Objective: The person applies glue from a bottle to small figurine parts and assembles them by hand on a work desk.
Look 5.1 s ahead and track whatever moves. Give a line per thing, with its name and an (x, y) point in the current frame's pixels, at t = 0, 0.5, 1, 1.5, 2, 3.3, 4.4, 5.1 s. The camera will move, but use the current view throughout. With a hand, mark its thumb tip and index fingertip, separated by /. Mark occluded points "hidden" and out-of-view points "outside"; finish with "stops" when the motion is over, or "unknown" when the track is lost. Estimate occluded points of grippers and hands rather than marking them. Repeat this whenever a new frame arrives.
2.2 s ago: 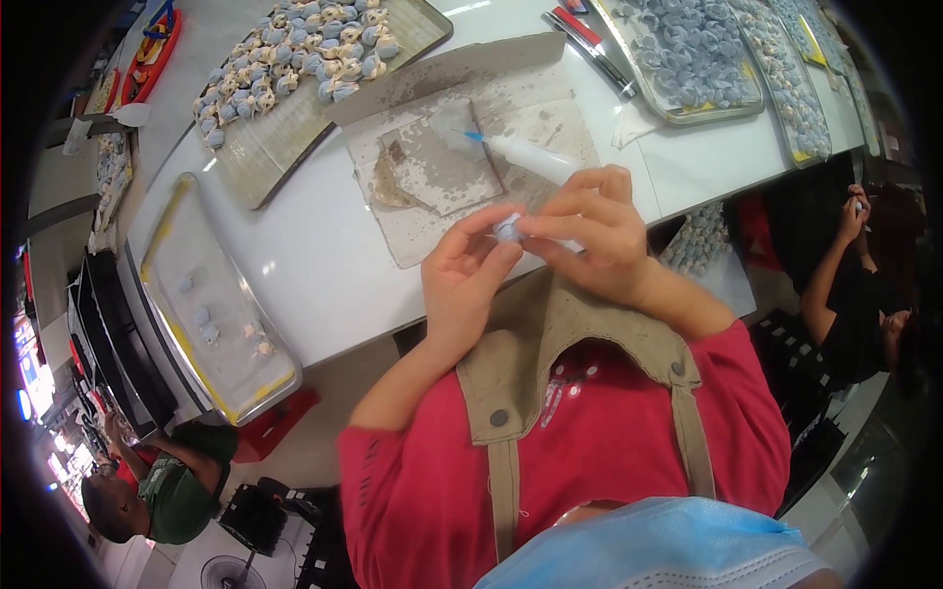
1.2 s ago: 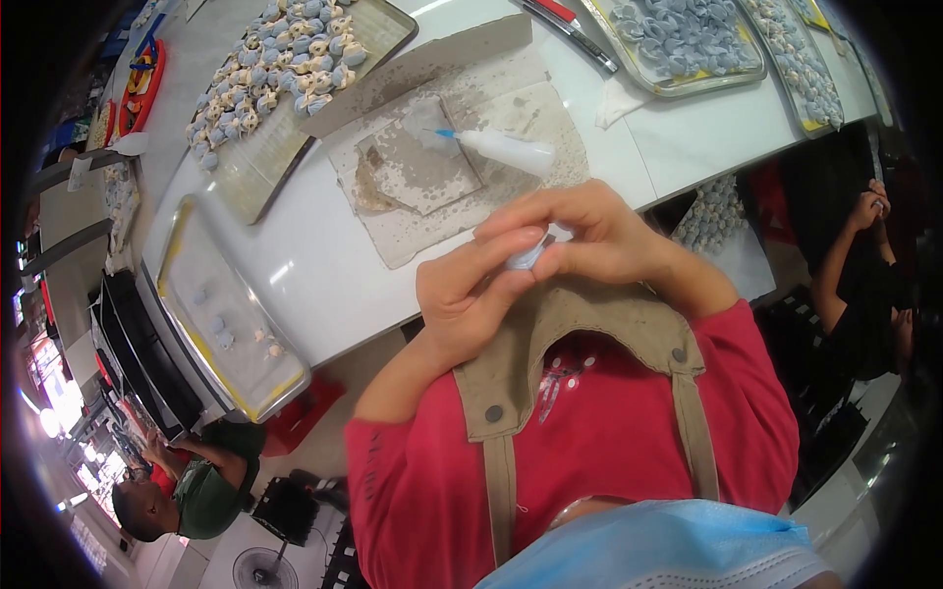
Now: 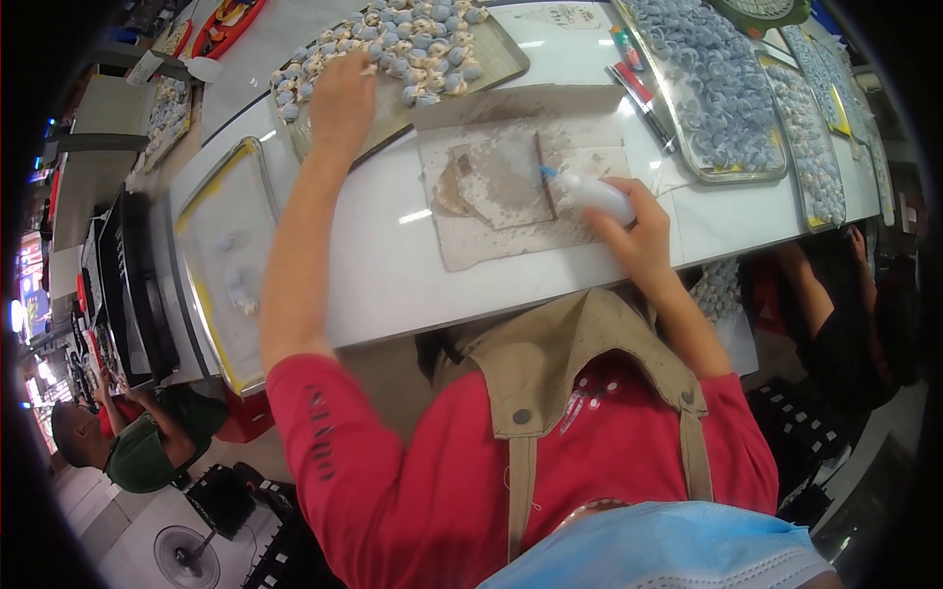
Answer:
white glue bottle with blue nozzle: (595, 197) (626, 207) (648, 260) (627, 261) (640, 255) (588, 185) stops
small blue and cream figurine head: (367, 68) (546, 249) (546, 253) (539, 258) (548, 258) (566, 255) (557, 250) (573, 254)
left hand: (371, 79)/(364, 60) (526, 246)/(540, 224) (551, 267)/(547, 233) (546, 269)/(542, 237) (547, 265)/(549, 236) (560, 263)/(571, 231) (568, 267)/(561, 226) (573, 269)/(572, 233)
right hand: (593, 213)/(605, 187) (621, 219)/(633, 194) (628, 263)/(661, 239) (604, 264)/(639, 241) (621, 255)/(652, 238) (677, 76)/(671, 61) (582, 260)/(585, 252) (592, 266)/(600, 255)

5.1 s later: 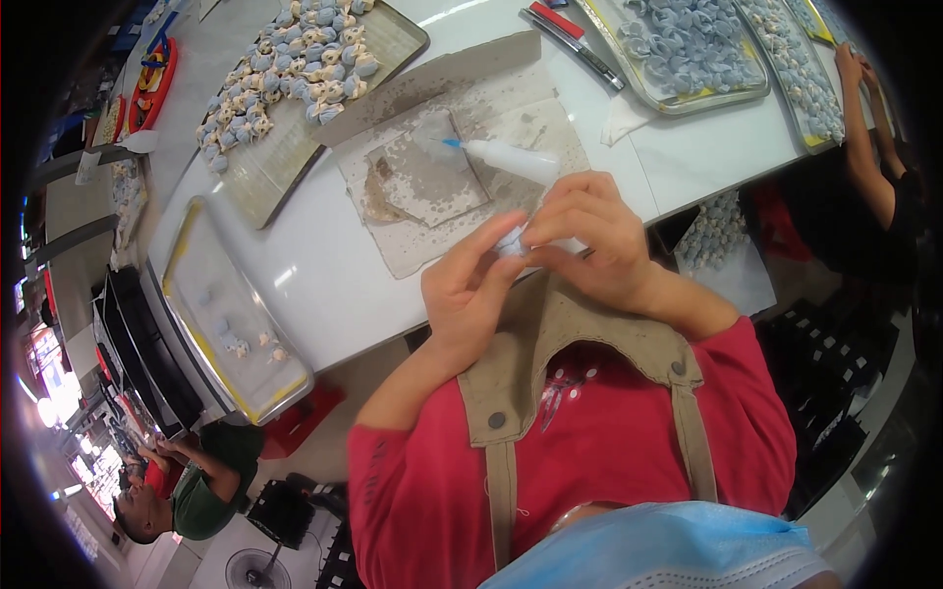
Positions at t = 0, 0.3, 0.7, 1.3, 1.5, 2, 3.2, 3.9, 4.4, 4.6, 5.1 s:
white glue bottle with blue nozzle: (514, 161) (514, 161) (514, 161) (514, 161) (514, 161) (514, 161) (514, 155) (552, 140) (578, 193) (577, 232) (548, 271)
small blue and cream figurine head: (511, 243) (511, 245) (509, 252) (515, 263) (525, 269) (530, 280) hidden hidden (224, 329) stops
small blue and cream figurine head: hidden hidden hidden hidden hidden hidden hidden (267, 138) (485, 253) (485, 249) (487, 259)
small blue figurine hair cap: (511, 241) (510, 244) (508, 251) (514, 265) (524, 270) (530, 284) hidden hidden hidden hidden hidden
left hand: (517, 258)/(508, 217) (520, 263)/(503, 212) (507, 263)/(510, 229) (519, 282)/(518, 232) (525, 289)/(527, 241) (530, 300)/(534, 256) (245, 195)/(228, 191) (277, 143)/(254, 138) (492, 263)/(490, 226) (490, 259)/(482, 221) (500, 277)/(484, 238)
right hand: (537, 251)/(538, 241) (537, 259)/(541, 249) (531, 262)/(536, 257) (531, 278)/(513, 206) (533, 289)/(496, 234) (540, 310)/(501, 253) (544, 164)/(553, 132) (553, 164)/(560, 130) (579, 205)/(598, 162) (581, 233)/(603, 195) (554, 267)/(589, 230)

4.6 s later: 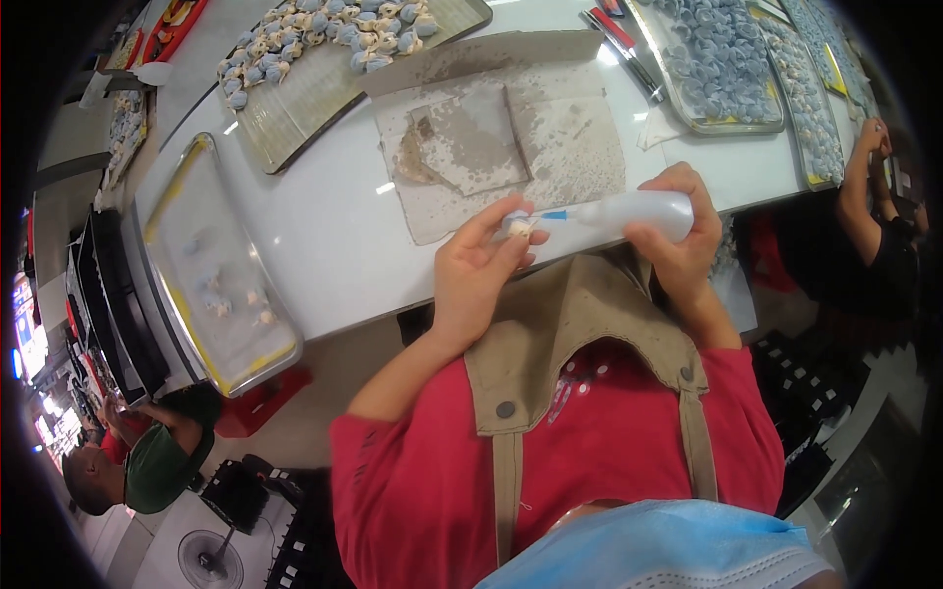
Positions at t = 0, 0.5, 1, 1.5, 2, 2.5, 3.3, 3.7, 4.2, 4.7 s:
white glue bottle with blue nozzle: (637, 214) (620, 241) (628, 237) (633, 232) (587, 130) (573, 149) stops
small blue and cream figurine head: (517, 227) (516, 238) (520, 236) (530, 234) (526, 248) (555, 244) (552, 205) (541, 213) (561, 225) (588, 244)
small blue figurine hair cap: hidden hidden hidden hidden hidden hidden (558, 213) (535, 212) (551, 228) (574, 248)
left hand: (523, 237)/(515, 198) (531, 255)/(518, 215) (527, 249)/(517, 213) (530, 244)/(522, 212) (509, 249)/(520, 220) (540, 255)/(550, 223) (553, 239)/(535, 179) (542, 236)/(533, 189) (552, 243)/(553, 203) (572, 272)/(580, 224)
right hand: (623, 221)/(646, 189) (597, 249)/(635, 217) (602, 242)/(638, 214) (607, 236)/(642, 213) (604, 122)/(609, 115) (668, 45)/(665, 35) (583, 211)/(572, 205) (557, 231)/(559, 211) (575, 232)/(578, 207) (587, 264)/(555, 213)

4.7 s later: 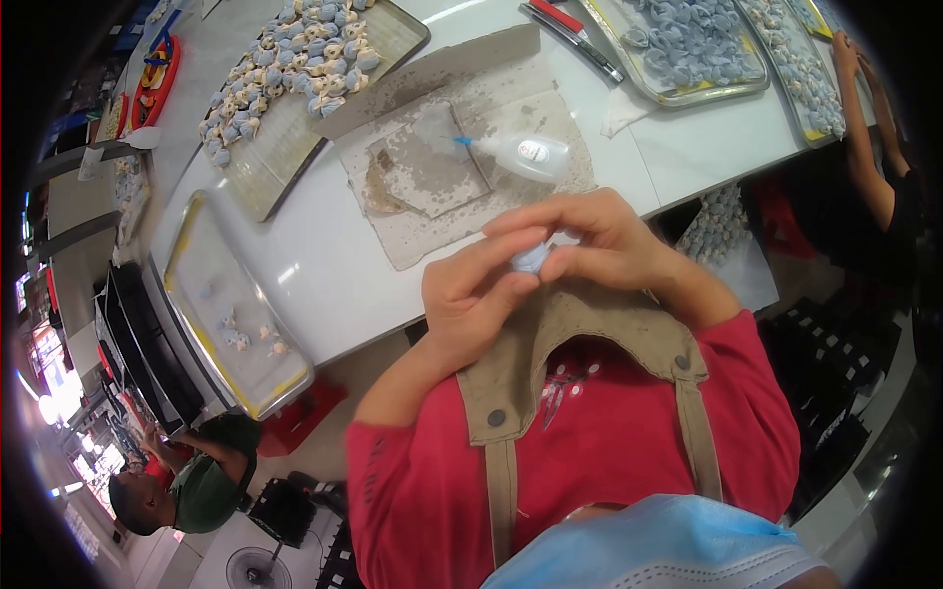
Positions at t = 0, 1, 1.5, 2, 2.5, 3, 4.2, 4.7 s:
white glue bottle with blue nozzle: (528, 153) (528, 153) (528, 160) (589, 167) (592, 224) (563, 240) (554, 150) (513, 168)
small blue and cream figurine head: (529, 258) hidden hidden (238, 298) stops
small blue and cream figurine head: hidden hidden (238, 135) (479, 228) (481, 236) (481, 240) (473, 238) (479, 234)
left hand: (532, 282)/(533, 234) (223, 252)/(211, 247) (250, 136)/(238, 118) (476, 243)/(469, 204) (489, 252)/(475, 212) (491, 257)/(475, 216) (467, 248)/(468, 216) (468, 240)/(474, 210)
right hand: (544, 273)/(505, 227) (531, 156)/(534, 117) (535, 176)/(543, 134) (582, 187)/(597, 153) (579, 235)/(608, 194) (543, 248)/(577, 214) (548, 151)/(570, 136) (642, 48)/(630, 28)

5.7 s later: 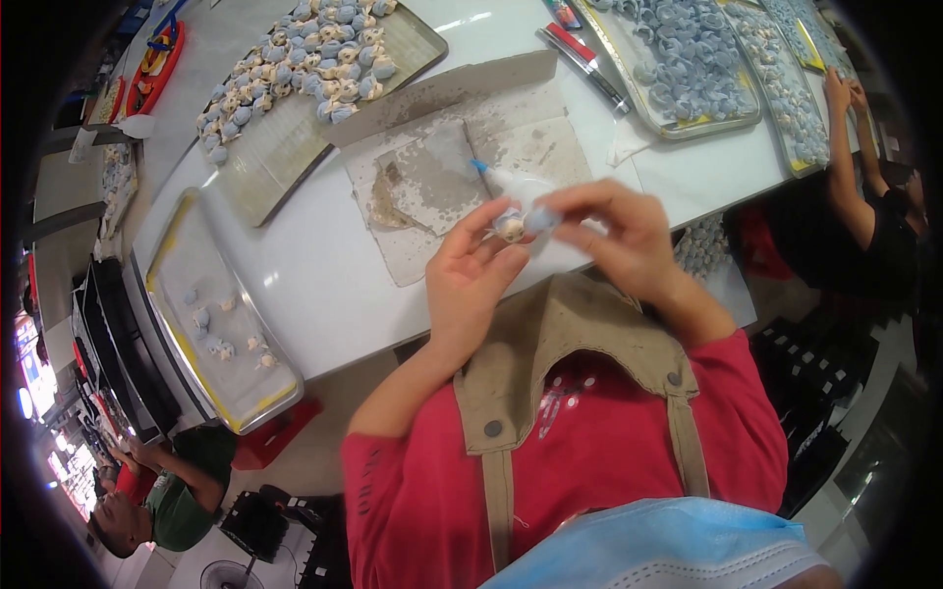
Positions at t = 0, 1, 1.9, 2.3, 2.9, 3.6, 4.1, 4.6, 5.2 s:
white glue bottle with blue nozzle: (528, 193) (528, 193) (528, 193) (528, 193) (569, 180) (603, 259) (573, 271) (588, 258) (575, 189)
small blue and cream figurine head: (510, 225) (534, 265) (459, 295) hidden hidden hidden hidden hidden hidden
small blue and cream figurine head: hidden hidden hidden hidden (290, 193) (488, 259) (483, 270) (483, 265) (476, 263)
small blue figurine hair cap: (541, 219) (535, 265) (459, 295) hidden hidden hidden hidden hidden hidden
left hand: (522, 251)/(503, 199) (532, 284)/(531, 238) (443, 303)/(430, 269) (222, 230)/(208, 231) (267, 195)/(279, 171) (497, 271)/(494, 235) (498, 284)/(471, 227) (497, 275)/(466, 220) (481, 273)/(467, 225)
right hand: (565, 228)/(556, 195) (551, 262)/(536, 207) (492, 291)/(465, 251) (546, 193)/(558, 152) (558, 202)/(571, 174) (579, 263)/(612, 228) (549, 276)/(583, 243) (564, 265)/(598, 235) (567, 193)/(586, 172)

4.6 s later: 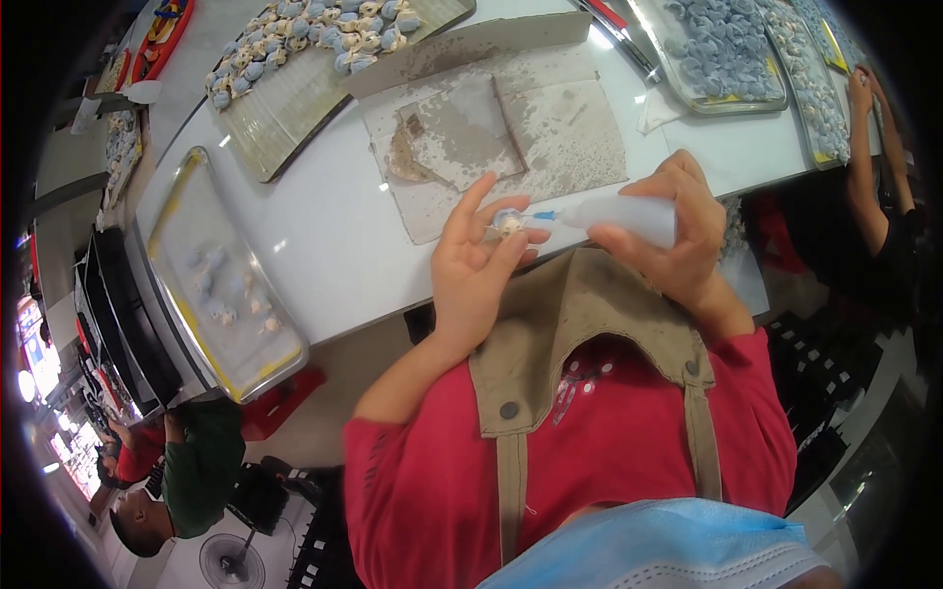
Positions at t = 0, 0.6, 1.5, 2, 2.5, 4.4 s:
white glue bottle with blue nozzle: (625, 219) (610, 149) (570, 112) stops
small blue and cream figurine head: (508, 224) (501, 222) (525, 209) (532, 200) (536, 200) (564, 239)
small blue figurine hair cap: hidden hidden hidden (656, 45) (538, 195) (564, 240)
left hand: (523, 235)/(492, 177) (506, 231)/(492, 182) (533, 230)/(530, 179) (537, 215)/(530, 170) (522, 202)/(533, 167) (564, 256)/(574, 216)
right hand: (597, 226)/(634, 197) (601, 154)/(621, 135) (682, 36)/(672, 18) (648, 60)/(654, 37) (541, 223)/(537, 178) (578, 262)/(545, 207)

